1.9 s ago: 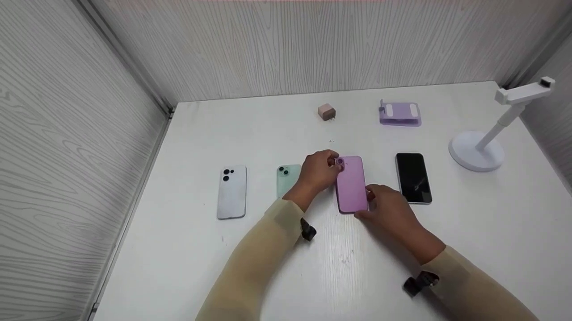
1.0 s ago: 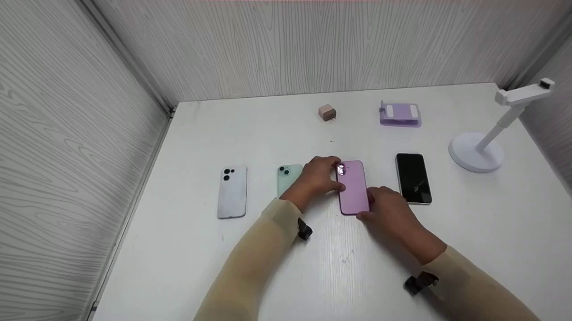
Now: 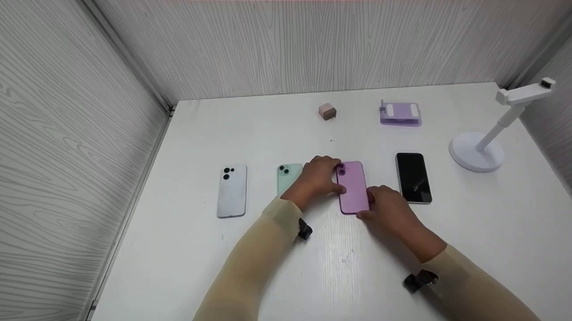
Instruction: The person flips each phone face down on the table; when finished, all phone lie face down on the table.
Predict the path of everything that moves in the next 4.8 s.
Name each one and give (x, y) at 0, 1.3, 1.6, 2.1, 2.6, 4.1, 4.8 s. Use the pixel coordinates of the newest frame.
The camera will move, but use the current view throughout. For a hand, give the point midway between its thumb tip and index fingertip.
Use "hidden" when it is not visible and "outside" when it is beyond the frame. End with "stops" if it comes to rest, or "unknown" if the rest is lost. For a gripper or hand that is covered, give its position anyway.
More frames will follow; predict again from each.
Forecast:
left hand: (339, 171) (339, 172) (339, 172) (339, 172) (345, 170) (396, 185) (398, 184)
right hand: (359, 202) (398, 183) (406, 181) (412, 181) (411, 186) (410, 188) (415, 181)

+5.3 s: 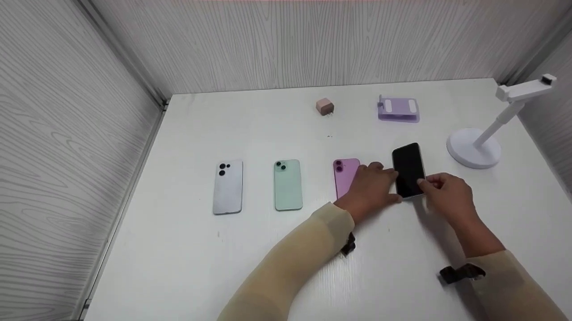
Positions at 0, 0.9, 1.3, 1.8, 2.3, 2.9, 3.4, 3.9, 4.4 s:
light blue phone: (409, 171) (413, 177) (412, 179) (408, 182) (409, 185) (416, 191) (420, 194) stops
left hand: (395, 181) (390, 172) (398, 163) (400, 178) (397, 182) (402, 188) (401, 188) (403, 188) (405, 192)
right hand: (416, 175) (417, 187) (414, 194) (408, 197) (406, 202) (411, 209) (415, 213) (423, 212) (427, 212)

